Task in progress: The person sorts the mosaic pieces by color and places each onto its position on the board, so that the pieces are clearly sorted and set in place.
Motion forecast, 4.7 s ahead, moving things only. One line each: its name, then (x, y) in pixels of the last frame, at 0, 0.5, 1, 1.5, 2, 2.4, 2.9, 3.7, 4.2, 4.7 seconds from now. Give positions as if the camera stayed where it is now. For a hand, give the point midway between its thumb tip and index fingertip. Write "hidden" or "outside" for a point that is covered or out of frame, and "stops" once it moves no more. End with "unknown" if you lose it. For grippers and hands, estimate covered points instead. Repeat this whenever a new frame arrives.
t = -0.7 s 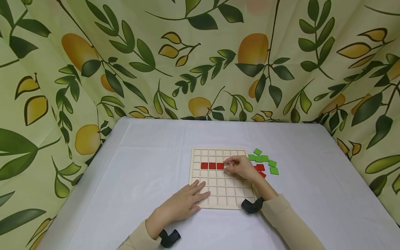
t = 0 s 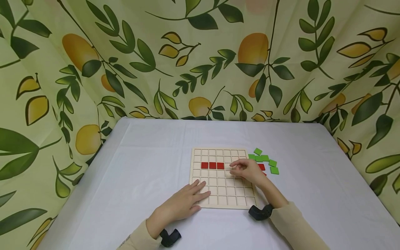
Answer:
right hand: (232, 171) (239, 173) (246, 174) (254, 176) (262, 176) (265, 176) stops

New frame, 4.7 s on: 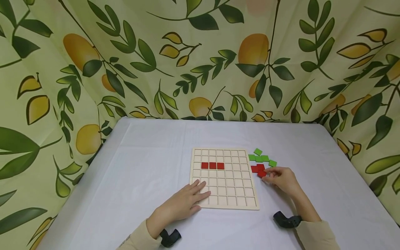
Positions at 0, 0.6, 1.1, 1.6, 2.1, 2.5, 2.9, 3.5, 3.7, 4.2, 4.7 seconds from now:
red square tile: (261, 174) (259, 172) (255, 172) (252, 170) (248, 169) (245, 167) (242, 166) (236, 166) (234, 165) (231, 164) (229, 165)
right hand: (267, 177) (264, 175) (261, 175) (257, 173) (253, 171) (250, 170) (247, 168) (240, 167) (238, 167) (235, 166) (233, 167)

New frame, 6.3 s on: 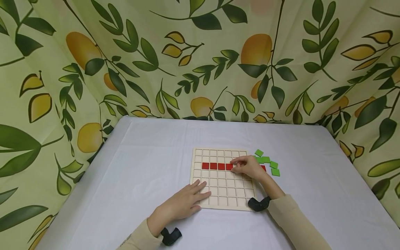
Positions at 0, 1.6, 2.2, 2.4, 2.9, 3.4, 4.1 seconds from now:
right hand: (234, 168) (247, 170) (254, 171) (256, 171) (262, 171) (265, 170) (267, 170)

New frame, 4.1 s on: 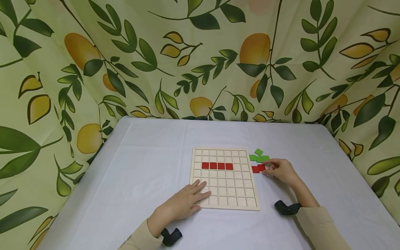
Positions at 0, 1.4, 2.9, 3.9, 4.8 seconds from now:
red square tile: (261, 167) (262, 168) (259, 165) (253, 164) (247, 163)
right hand: (267, 169) (268, 171) (264, 168) (257, 166) (252, 165)

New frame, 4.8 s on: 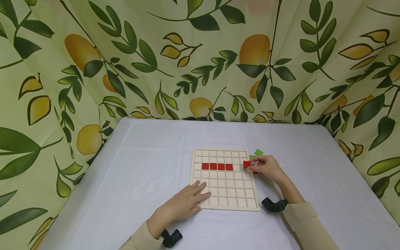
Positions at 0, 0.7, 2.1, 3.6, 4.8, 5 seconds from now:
red square tile: (247, 164) (242, 166) (238, 167) stops
right hand: (252, 166) (248, 168) (242, 169) (242, 169) (248, 170) (250, 170)

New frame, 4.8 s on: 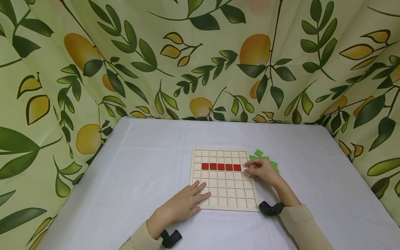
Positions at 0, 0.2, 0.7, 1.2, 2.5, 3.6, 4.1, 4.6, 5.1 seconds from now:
right hand: (248, 170) (250, 170) (254, 171) (257, 171) (259, 172) (260, 173) (261, 172) (261, 171) (258, 170)

